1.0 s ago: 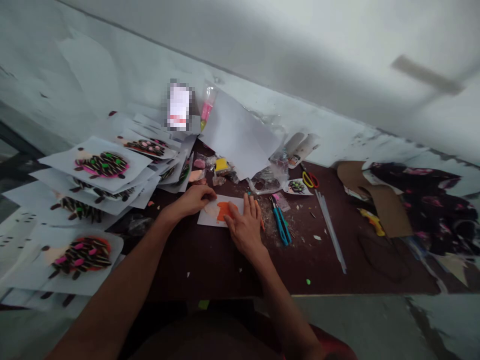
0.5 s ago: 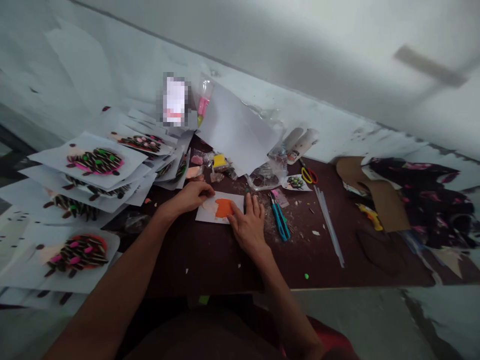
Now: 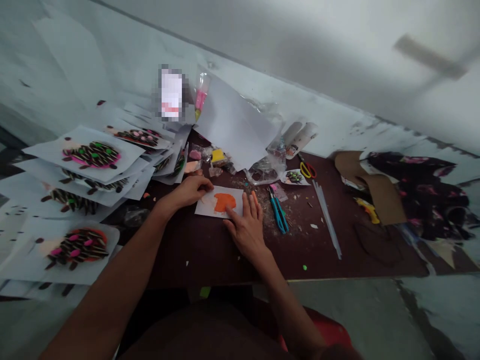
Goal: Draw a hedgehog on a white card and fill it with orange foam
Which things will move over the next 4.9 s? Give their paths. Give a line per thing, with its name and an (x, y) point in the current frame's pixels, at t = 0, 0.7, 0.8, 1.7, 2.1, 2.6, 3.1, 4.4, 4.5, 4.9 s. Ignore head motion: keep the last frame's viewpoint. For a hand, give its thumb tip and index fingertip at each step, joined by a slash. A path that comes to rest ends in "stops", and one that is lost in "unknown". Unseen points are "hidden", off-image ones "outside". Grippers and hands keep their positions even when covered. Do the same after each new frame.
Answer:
left hand: (205, 190)/(212, 190) (204, 190)/(213, 191) (204, 190)/(214, 191) (204, 185)/(214, 184) (204, 182)/(211, 184) (206, 182)/(215, 186) (203, 185)/(213, 186) (203, 171)/(212, 167) (209, 167)/(217, 163) (219, 166)/(223, 161)
right hand: (225, 220)/(225, 207) (217, 214)/(218, 200) (217, 215)/(218, 201) (238, 189)/(235, 189) (236, 187)/(231, 182) (243, 200)/(232, 191) (242, 206)/(231, 197) (230, 186)/(228, 189) (234, 188)/(229, 187) (235, 190)/(229, 189)

